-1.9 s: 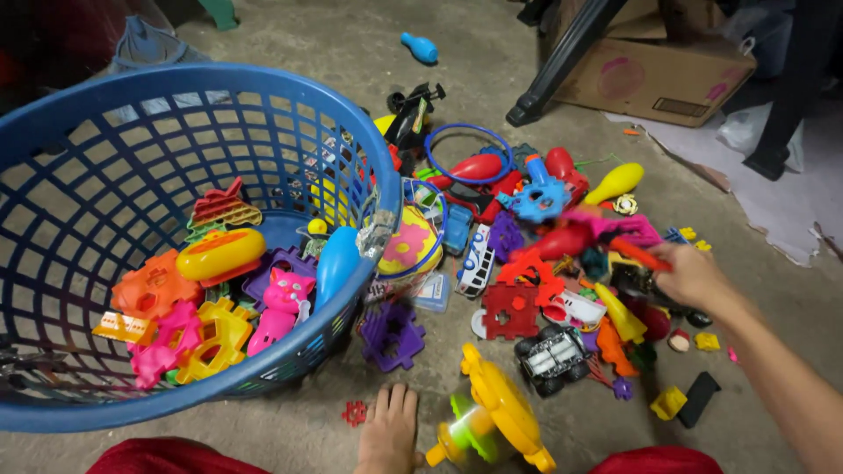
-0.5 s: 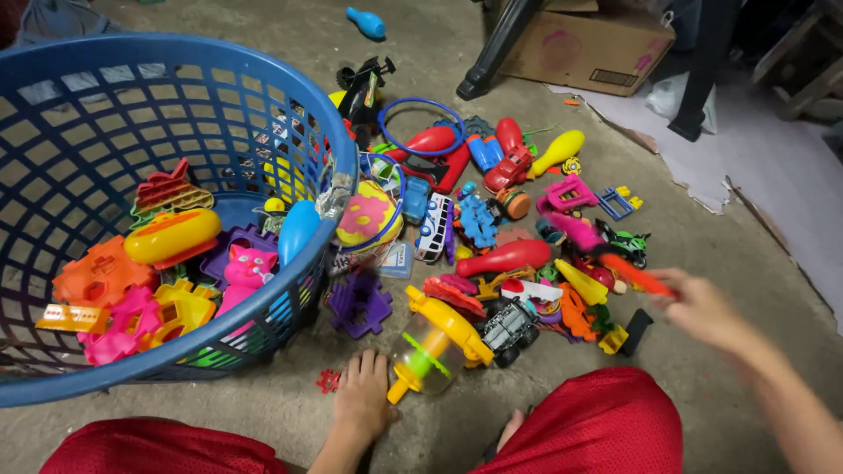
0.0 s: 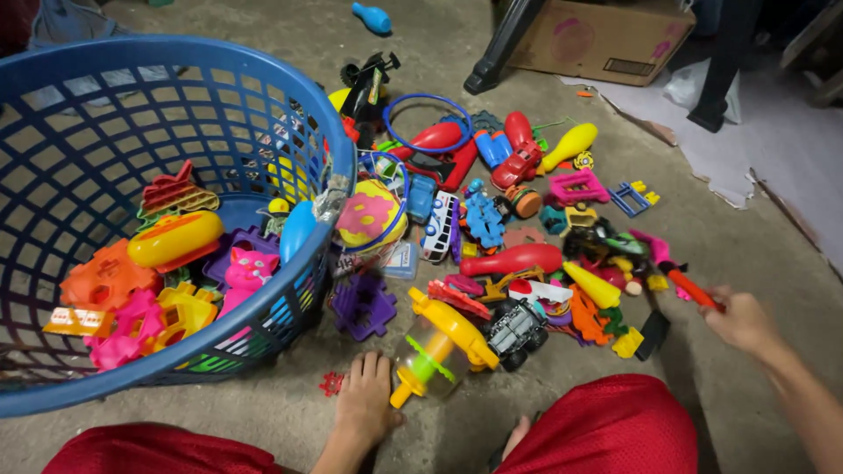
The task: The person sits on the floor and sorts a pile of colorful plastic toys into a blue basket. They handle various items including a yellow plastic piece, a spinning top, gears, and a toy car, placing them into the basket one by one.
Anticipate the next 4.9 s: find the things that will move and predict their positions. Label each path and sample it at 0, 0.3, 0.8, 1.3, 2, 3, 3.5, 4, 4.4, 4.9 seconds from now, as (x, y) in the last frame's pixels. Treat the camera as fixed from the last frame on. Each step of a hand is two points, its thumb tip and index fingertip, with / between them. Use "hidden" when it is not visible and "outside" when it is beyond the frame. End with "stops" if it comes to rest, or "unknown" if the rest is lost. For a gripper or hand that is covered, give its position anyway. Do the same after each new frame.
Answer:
pink toy shovel with orange handle: (655, 250) (618, 271) (676, 309) (687, 357) stops
yellow and green spinning top: (437, 348) (437, 348) (437, 348) (445, 361) (408, 397) (443, 394) (466, 393) (453, 390) (459, 391) (459, 395)
blue plastic laundry basket: (155, 221) (155, 221) (155, 221) (155, 221) (155, 221) (155, 221) (155, 221) (155, 221) (138, 182) (120, 175)
left hand: (400, 423)/(385, 361) (400, 422)/(383, 361) (397, 420)/(383, 360) (417, 410)/(386, 350) (375, 433)/(364, 351) (377, 386)/(366, 377) (348, 359)/(334, 335) (359, 360)/(356, 348) (256, 251)/(235, 251) (260, 243)/(223, 243)
right hand: (701, 308)/(705, 294) (681, 343)/(677, 317) (687, 403)/(697, 389) (700, 464)/(697, 440) (431, 403)/(453, 371) (451, 393)/(475, 380) (457, 393)/(478, 380) stops

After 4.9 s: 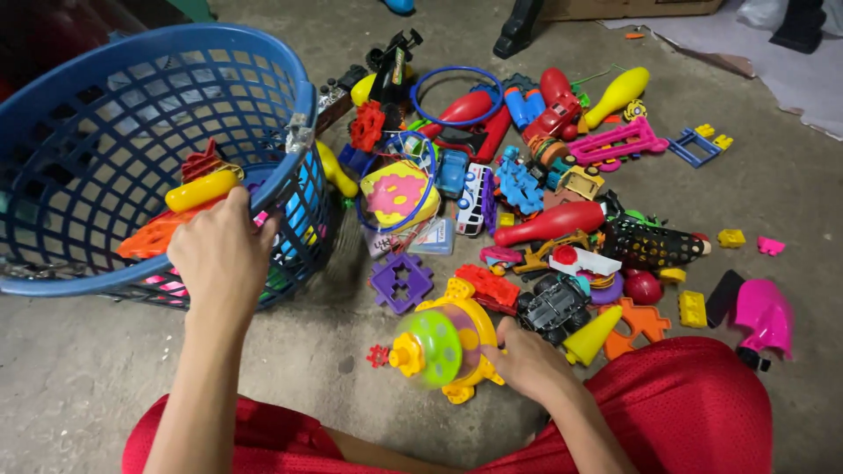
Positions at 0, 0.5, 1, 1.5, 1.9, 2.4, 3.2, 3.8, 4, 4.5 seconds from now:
yellow and green spinning top: (445, 344) (444, 346) (448, 340) (446, 328) (444, 318) (455, 315) (451, 326) (450, 339) (445, 340) (437, 352)
blue plastic laundry basket: (148, 166) (137, 166) (120, 168) (133, 163) (163, 192) (139, 218) (145, 181) (129, 195) stops
left hand: (276, 218)/(242, 220) (284, 220)/(251, 233) (290, 256)/(265, 252) (316, 208)/(284, 212) (376, 212)/(346, 218) (182, 319)/(182, 299) (275, 279)/(260, 258) (311, 312)/(290, 301) (416, 355)/(391, 328) (406, 351)/(391, 344)
right hand: (485, 350)/(505, 342) (485, 347)/(501, 339) (488, 341)/(502, 331) (488, 339)/(503, 327) (484, 331)/(501, 324) (488, 326)/(508, 307) (487, 332)/(504, 318) (494, 331)/(507, 319) (494, 336)/(505, 321) (489, 340)/(499, 318)

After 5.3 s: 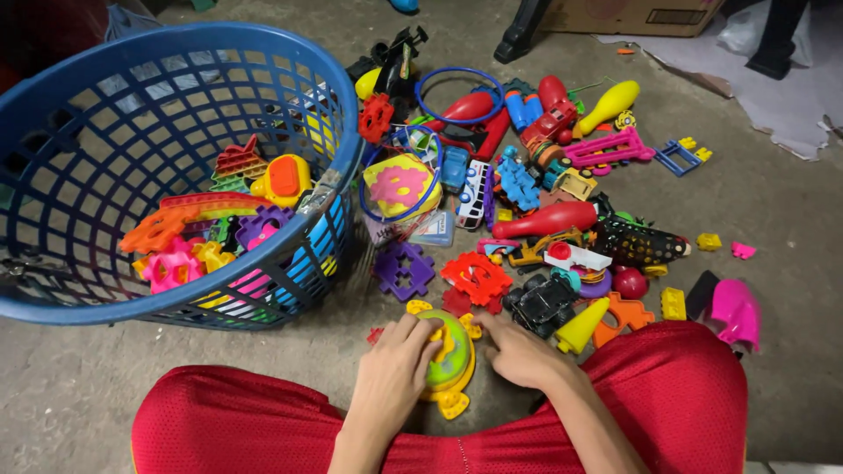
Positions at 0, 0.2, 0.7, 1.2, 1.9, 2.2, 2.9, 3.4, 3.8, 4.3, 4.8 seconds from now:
left hand: (436, 345)/(435, 329) (436, 345)/(432, 324) (435, 342)/(416, 332) (433, 338)/(406, 335) (436, 343)/(424, 327) (434, 341)/(423, 329) (435, 339)/(416, 330) (430, 341)/(423, 328) (432, 347)/(428, 322) (434, 348)/(422, 330) (433, 346)/(423, 331)
right hand: (488, 349)/(476, 316) (491, 355)/(483, 322) (480, 362)/(455, 303) (483, 341)/(475, 313) (485, 345)/(478, 319) (484, 345)/(480, 319) (485, 345)/(478, 322) (483, 345)/(479, 320) (485, 349)/(482, 328) stops

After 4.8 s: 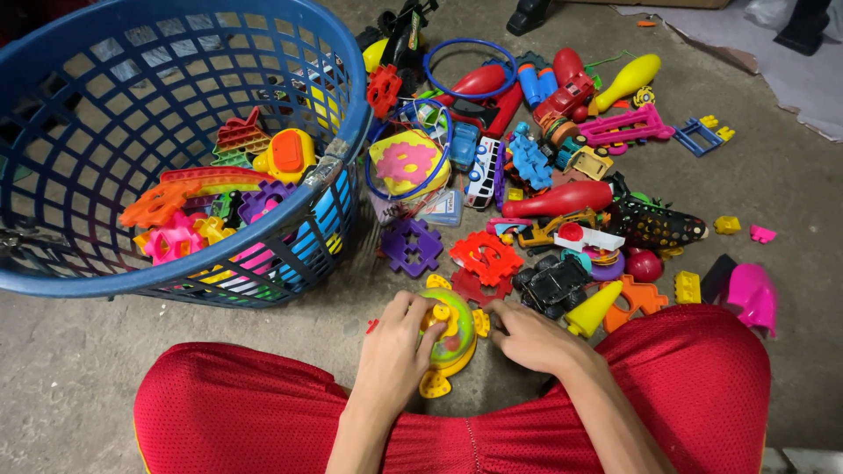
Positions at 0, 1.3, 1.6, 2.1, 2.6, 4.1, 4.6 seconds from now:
right hand: (493, 332)/(489, 312) (494, 333)/(489, 309) (493, 334)/(491, 311) (493, 411)/(493, 399) (485, 430)/(475, 426) (500, 387)/(507, 382) (434, 368)/(449, 281)

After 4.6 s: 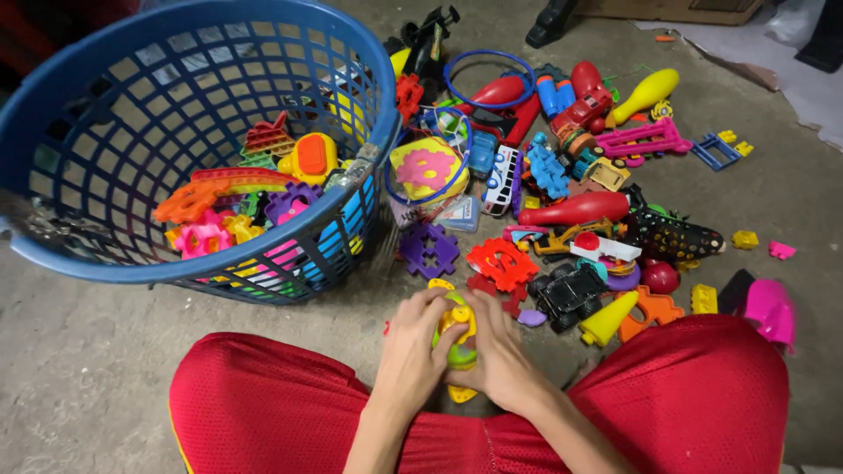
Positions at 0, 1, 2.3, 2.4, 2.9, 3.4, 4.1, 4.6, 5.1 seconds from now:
yellow and green spinning top: (456, 334) (475, 286) (270, 160) (243, 158) (211, 141) stops
small red gear: (387, 328) (387, 328) (387, 328) (387, 328) (387, 328) hidden hidden (455, 303) (466, 289)
left hand: (461, 330)/(450, 309) (431, 307)/(410, 275) (241, 174)/(209, 160) (231, 169)/(194, 153) (331, 253)/(335, 250) (421, 295)/(424, 294) (416, 307)/(419, 299) (455, 309)/(452, 278) (451, 289)/(457, 286)
right hand: (448, 372)/(465, 287) (474, 328)/(532, 256) (258, 149)/(302, 98) (259, 137)/(282, 104) (513, 203)/(507, 202) (525, 281)/(530, 267) (505, 285)/(508, 270) (457, 324)/(454, 291) (479, 286)/(467, 273)

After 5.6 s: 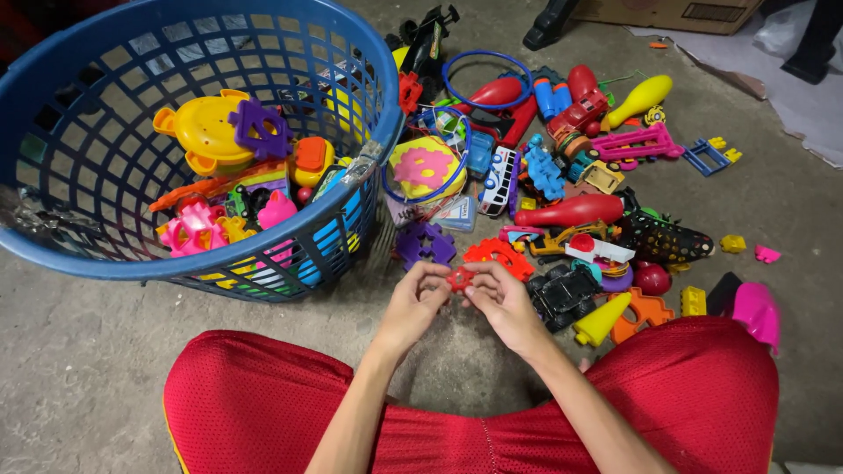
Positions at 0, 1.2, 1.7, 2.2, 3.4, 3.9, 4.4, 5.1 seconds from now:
blue plastic laundry basket: (196, 145) (183, 150) (187, 163) (202, 154) stops
small red gear: (458, 279) hidden (421, 273) (292, 253) hidden hidden hidden hidden
black toy monster truck: (562, 294) (562, 294) (562, 294) (562, 294) (562, 294) (553, 288) (542, 312) (520, 337)
left hand: (450, 288)/(449, 275) (420, 280)/(406, 280) (435, 277)/(418, 270) (288, 266)/(285, 253) (475, 289)/(472, 275) (447, 324)/(445, 316) (446, 337)/(439, 320) (447, 334)/(441, 323)
right hand: (469, 291)/(464, 271) (293, 228)/(277, 228) (286, 275)/(275, 265) (322, 176)/(313, 183) (586, 255)/(576, 254) (539, 305)/(548, 281) (539, 301)/(569, 277) (508, 294)/(500, 273)

